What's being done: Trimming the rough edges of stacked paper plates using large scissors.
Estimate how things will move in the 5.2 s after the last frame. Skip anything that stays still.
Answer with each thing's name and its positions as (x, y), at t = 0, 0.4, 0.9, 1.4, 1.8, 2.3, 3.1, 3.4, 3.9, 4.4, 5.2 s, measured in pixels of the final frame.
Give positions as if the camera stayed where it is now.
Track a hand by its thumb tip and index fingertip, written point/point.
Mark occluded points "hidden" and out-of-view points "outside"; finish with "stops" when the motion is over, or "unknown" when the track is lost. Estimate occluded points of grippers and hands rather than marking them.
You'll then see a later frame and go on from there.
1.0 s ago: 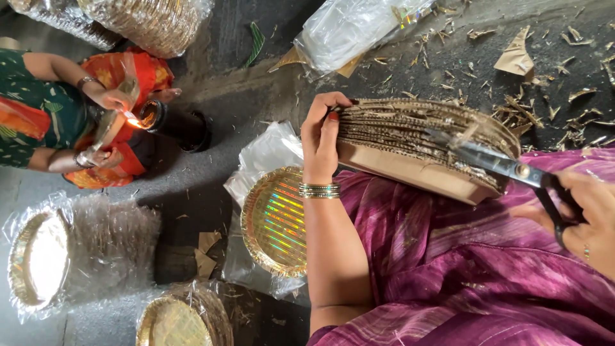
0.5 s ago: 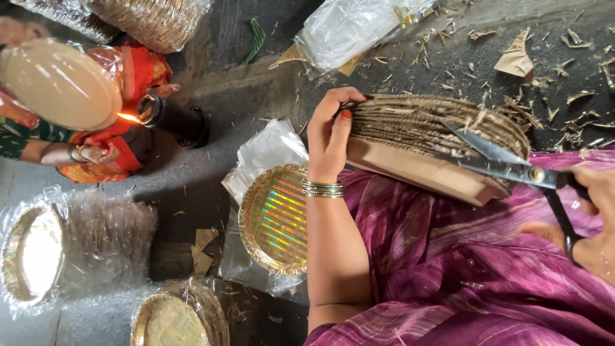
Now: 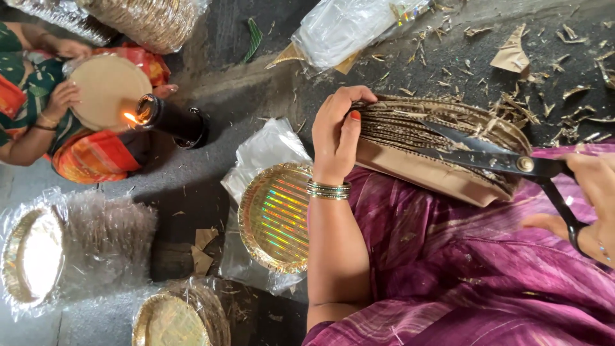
large black-handled scissors: (526, 164) (573, 164) (551, 163) (540, 163) (536, 162) (537, 177) (595, 101) (536, 100) (571, 93) (539, 132) (505, 173)
stack of brown paper plates: (437, 147) (438, 142) (431, 152) (428, 151) (429, 146) (417, 141) (425, 145) (422, 146) (424, 142) (418, 137) (401, 131)
left hand: (358, 112)/(366, 99) (353, 113)/(361, 99) (351, 117)/(359, 105) (341, 118)/(352, 105) (339, 120)/(349, 101) (324, 117)/(332, 102) (328, 118)/(339, 102) (330, 118)/(343, 102) (334, 115)/(347, 100) (326, 113)/(337, 97) (305, 110)/(315, 96)
right hand: (523, 218)/(559, 166) (522, 226)/(533, 189) (532, 219)/(574, 160) (527, 199)/(570, 154) (520, 192)/(539, 161) (520, 218)/(564, 183) (527, 165)/(553, 121) (508, 149)/(535, 113) (515, 143)/(549, 108) (579, 154)/(589, 161) (490, 226)/(532, 163)

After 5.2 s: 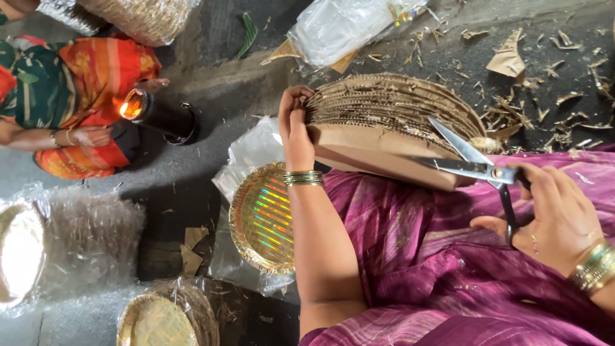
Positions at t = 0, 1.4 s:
stack of brown paper plates: (394, 131) (415, 137)
left hand: (299, 109)/(309, 95) (320, 113)/(332, 97)
right hand: (480, 225)/(521, 163) (494, 220)/(514, 159)

